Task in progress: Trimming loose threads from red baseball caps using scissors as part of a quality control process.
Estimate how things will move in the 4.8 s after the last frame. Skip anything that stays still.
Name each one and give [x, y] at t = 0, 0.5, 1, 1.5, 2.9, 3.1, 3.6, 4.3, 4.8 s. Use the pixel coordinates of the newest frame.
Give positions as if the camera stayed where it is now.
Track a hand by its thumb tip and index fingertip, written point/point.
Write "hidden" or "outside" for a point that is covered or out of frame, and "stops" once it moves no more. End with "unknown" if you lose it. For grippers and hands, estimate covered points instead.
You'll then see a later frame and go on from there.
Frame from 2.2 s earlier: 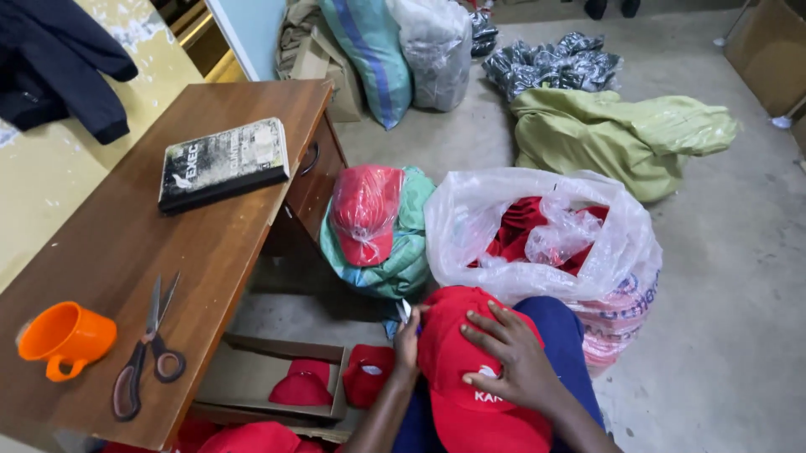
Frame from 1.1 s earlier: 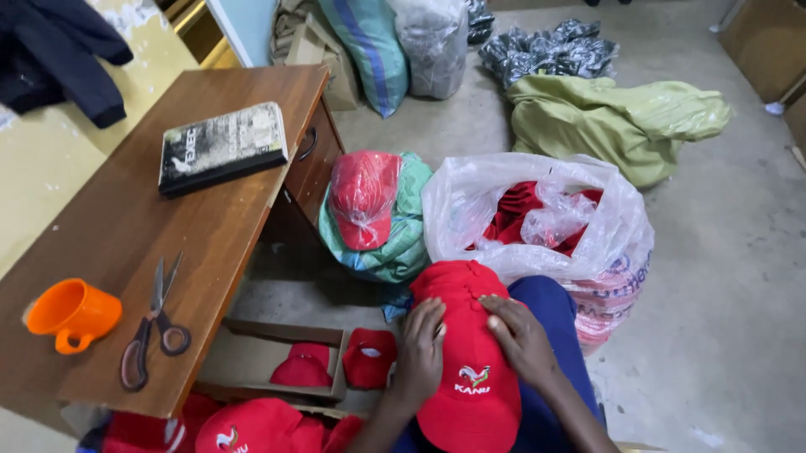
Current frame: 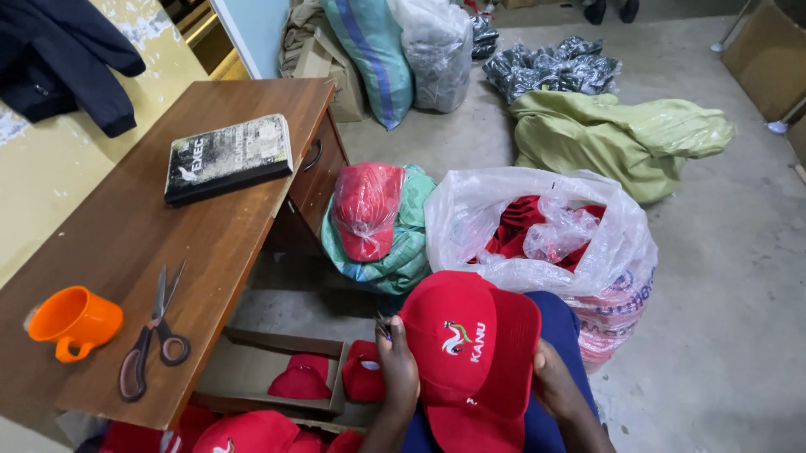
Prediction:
red KANU baseball cap: [471, 342] [478, 347] [479, 357] stops
small purple thread snips: [384, 328] [407, 330] [413, 353] [455, 357] [451, 367] stops
left hand: [392, 319]/[401, 317] [413, 326]/[419, 334] [429, 350]/[421, 314] [474, 375]/[460, 338] [456, 378]/[462, 351] [455, 373]/[462, 347] stops
right hand: [541, 357]/[500, 330] [539, 348]/[500, 333] [537, 351]/[493, 332] [521, 353]/[490, 342] [519, 363]/[482, 332] [516, 367]/[485, 330] [519, 370]/[487, 338] [509, 375]/[487, 342] [516, 377]/[485, 342]

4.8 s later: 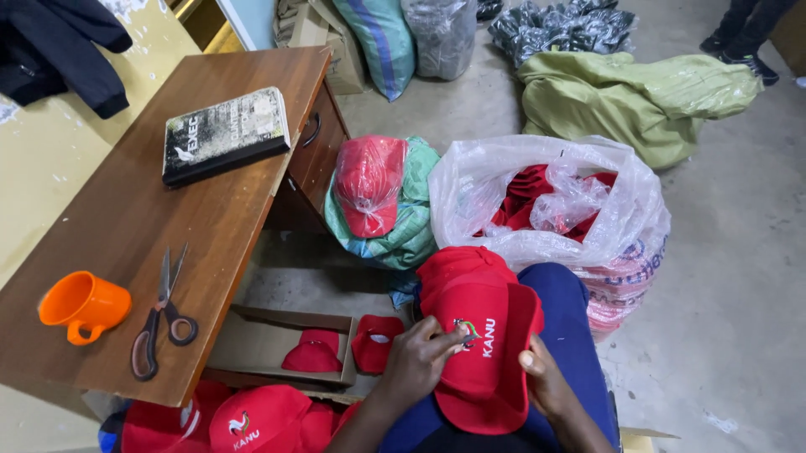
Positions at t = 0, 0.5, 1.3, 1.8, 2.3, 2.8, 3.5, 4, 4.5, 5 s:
left hand: [456, 345]/[467, 324] [470, 361]/[475, 336] [469, 358]/[474, 333] [467, 359]/[474, 335] [466, 356]/[473, 339] [467, 360]/[474, 336] [465, 352]/[475, 340] [461, 352]/[473, 338] [472, 353]/[476, 330] [474, 352]/[477, 330]

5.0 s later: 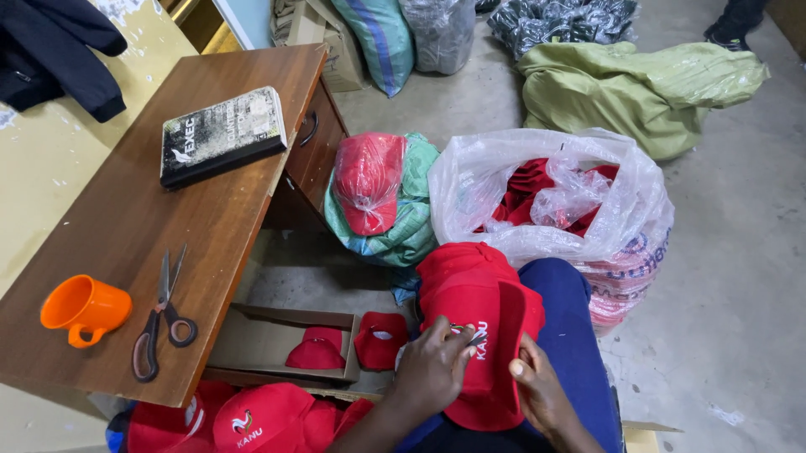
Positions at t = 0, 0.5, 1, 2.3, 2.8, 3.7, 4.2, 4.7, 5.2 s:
left hand: [470, 349]/[473, 327] [464, 347]/[473, 332] [460, 341]/[471, 323] [469, 364]/[473, 342] [468, 365]/[472, 345] [471, 363]/[473, 343] [472, 363]/[477, 342] [461, 360]/[473, 341] [473, 365]/[480, 346]

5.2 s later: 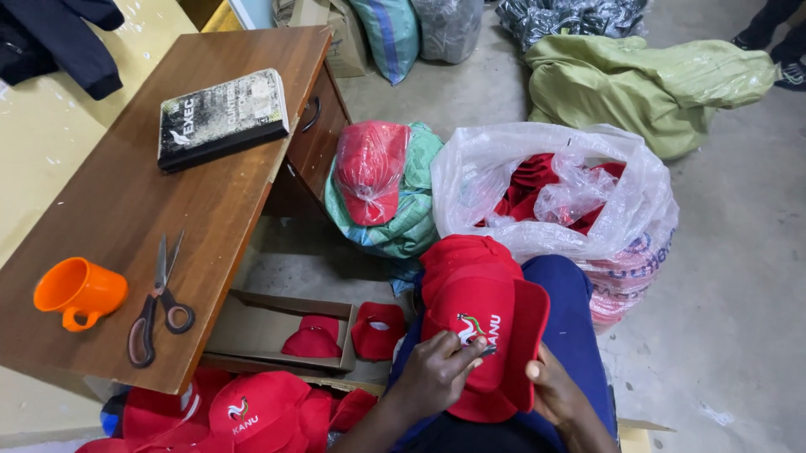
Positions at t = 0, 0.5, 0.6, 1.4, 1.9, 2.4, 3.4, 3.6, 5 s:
red KANU baseball cap: [489, 336] [491, 337] [491, 336] [487, 341] [487, 341] [489, 340] [376, 339] [244, 409] hidden
red KANU baseball cap: [480, 406] [480, 406] [480, 406] [480, 406] [480, 406] [480, 406] [480, 406] [480, 406] [486, 356]
small purple thread snips: [482, 351] [456, 338] [453, 332] [451, 336] [452, 330] [455, 329] [303, 325] [186, 374] [472, 340]
left hand: [476, 361]/[484, 343] [451, 345]/[454, 318] [452, 343]/[456, 317] [447, 341]/[454, 322] [445, 338]/[453, 320] [449, 338]/[457, 320] [307, 311]/[321, 295] [180, 384]/[187, 366] [467, 340]/[477, 320]
right hand: [528, 367]/[493, 323] [535, 370]/[499, 323] [537, 378]/[498, 328] [527, 379]/[497, 327] [526, 380]/[498, 328] [527, 380]/[498, 328] [429, 288]/[411, 274] [477, 383]/[452, 363] [543, 323]/[549, 311]

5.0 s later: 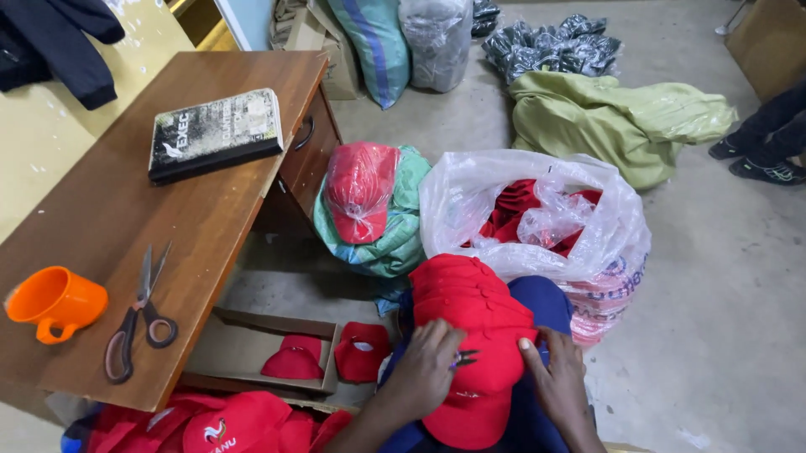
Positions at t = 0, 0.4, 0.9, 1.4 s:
red KANU baseball cap: [474, 374] [484, 336] [472, 342] [473, 343]
small purple thread snips: [460, 359] [384, 312] [404, 338] [423, 335]
left hand: [455, 358]/[465, 339] [408, 311]/[412, 298] [414, 333]/[419, 323] [427, 346]/[423, 313]
right hand: [527, 343]/[533, 332] [582, 337]/[547, 326] [520, 370]/[490, 335] [507, 372]/[492, 333]

